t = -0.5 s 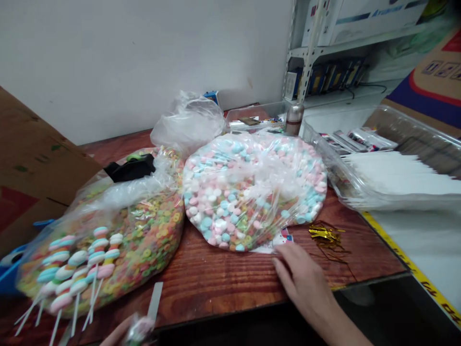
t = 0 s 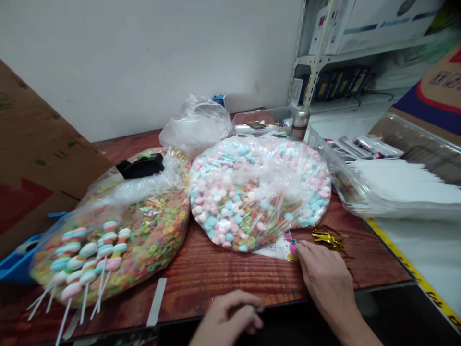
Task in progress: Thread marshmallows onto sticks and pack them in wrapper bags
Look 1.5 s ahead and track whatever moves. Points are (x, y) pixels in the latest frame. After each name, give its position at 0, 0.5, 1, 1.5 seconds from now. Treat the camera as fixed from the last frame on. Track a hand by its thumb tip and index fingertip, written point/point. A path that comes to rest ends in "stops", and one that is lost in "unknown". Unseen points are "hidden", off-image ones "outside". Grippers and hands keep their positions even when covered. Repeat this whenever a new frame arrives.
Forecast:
left hand: (270, 314)/(277, 313) (308, 298)/(313, 308) (302, 285)/(310, 287) (279, 248)/(281, 243)
right hand: (301, 253)/(293, 246) (293, 249)/(292, 255) (304, 256)/(293, 251) (297, 258)/(294, 241)

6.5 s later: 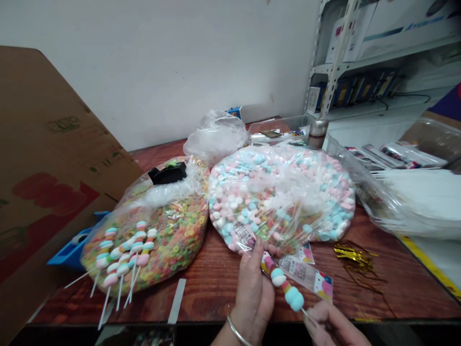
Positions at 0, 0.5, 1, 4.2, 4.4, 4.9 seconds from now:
marshmallow skewer with blue end: hidden hidden (285, 277) (286, 276) (287, 271) (288, 268)
clear printed wrapper bag: (255, 249) (261, 244) (261, 239) (261, 240) (259, 238) (265, 240)
left hand: (264, 238)/(266, 245) (266, 238)/(270, 241) (262, 235)/(270, 239) (265, 234)/(272, 238) (266, 234)/(274, 237) (266, 233)/(271, 226)

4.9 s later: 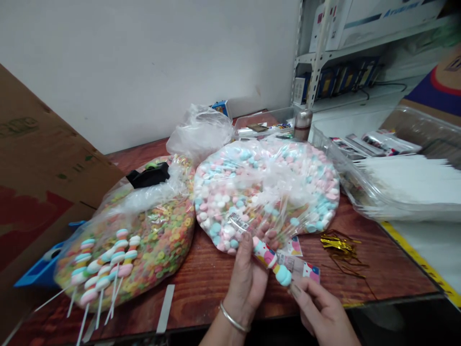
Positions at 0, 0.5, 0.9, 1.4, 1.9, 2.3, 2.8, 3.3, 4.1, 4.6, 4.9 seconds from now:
marshmallow skewer with blue end: (275, 266) (271, 261) (274, 264) (271, 261) (270, 261) (268, 254) (270, 256) (272, 255) (269, 261) (271, 259) (271, 246)
clear printed wrapper bag: (251, 240) (254, 243) (257, 244) (258, 245) (259, 243) (258, 239) (261, 241) (261, 240) (259, 248) (266, 252) (269, 242)
left hand: (251, 233)/(258, 225) (259, 235)/(269, 232) (262, 239)/(277, 241) (257, 231)/(260, 229) (251, 225)/(259, 231) (257, 229)/(265, 232) (260, 229)/(267, 236) (260, 232)/(272, 237) (255, 229)/(264, 230) (264, 235)/(274, 237) (272, 241)/(282, 242)
right hand: (293, 288)/(291, 301) (296, 298)/(289, 294) (296, 286)/(291, 308) (293, 291)/(291, 305) (293, 296)/(286, 301) (290, 279)/(284, 297) (289, 287)/(289, 302) (294, 275)/(294, 299) (293, 279)/(297, 310) (289, 278)/(289, 299) (289, 277)/(288, 294)

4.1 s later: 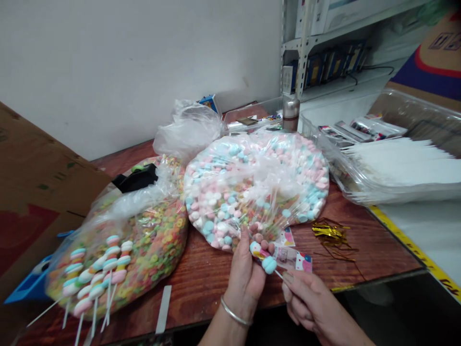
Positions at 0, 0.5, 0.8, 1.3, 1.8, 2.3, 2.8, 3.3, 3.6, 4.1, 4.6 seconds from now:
marshmallow skewer with blue end: (261, 256) (262, 253) (262, 241) (262, 232) (267, 241) (261, 239) (259, 236) (276, 237) (271, 231) (275, 232) (297, 234)
clear printed wrapper bag: (251, 244) (257, 247) (259, 237) (261, 230) (266, 239) (261, 239) (259, 236) (276, 237) (271, 231) (275, 232) (297, 234)
gold twist tie: hidden hidden hidden hidden hidden hidden (328, 234) (307, 252) (300, 270) (290, 265) (280, 243)
left hand: (246, 225)/(255, 226) (254, 231)/(265, 231) (262, 236)/(272, 236) (282, 251)/(289, 244) (284, 259)/(286, 262) (276, 259)/(275, 260) (267, 253)/(268, 250) (288, 258)/(293, 254) (284, 256)/(287, 255) (276, 249)/(281, 253) (274, 251)/(281, 250)
right hand: (284, 271)/(289, 300) (279, 271)/(282, 291) (280, 270)/(280, 286) (288, 258)/(283, 264) (285, 266)/(282, 270) (325, 272)/(321, 272) (323, 246)/(319, 254) (315, 249)/(314, 251) (309, 271)/(308, 273) (305, 272)/(300, 278) (284, 254)/(285, 264)

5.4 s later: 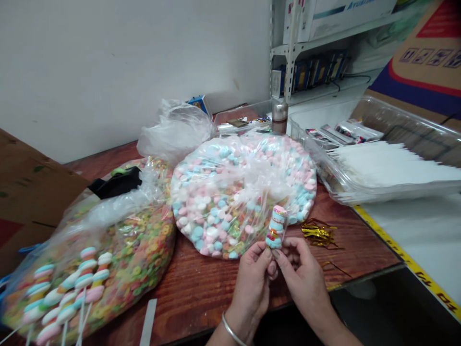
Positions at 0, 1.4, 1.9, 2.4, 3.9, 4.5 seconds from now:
marshmallow skewer with blue end: (276, 229) (279, 266) hidden hidden hidden hidden
clear printed wrapper bag: (276, 229) (279, 266) hidden hidden hidden hidden
clear printed wrapper bag: (287, 263) (287, 263) (287, 263) (276, 274) (221, 279) (234, 276)
left hand: (273, 246)/(276, 251) (271, 297)/(298, 301) unknown
right hand: (278, 251)/(277, 252) (293, 269)/(298, 278) (281, 281)/(274, 272) (298, 274)/(292, 277) (262, 288)/(257, 271) (257, 276)/(247, 269)

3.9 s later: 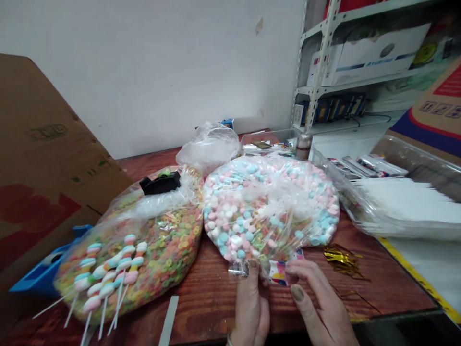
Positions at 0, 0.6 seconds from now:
left hand: (256, 259)/(257, 264) (271, 264)/(269, 266)
right hand: (295, 289)/(289, 274) (287, 281)/(274, 275)

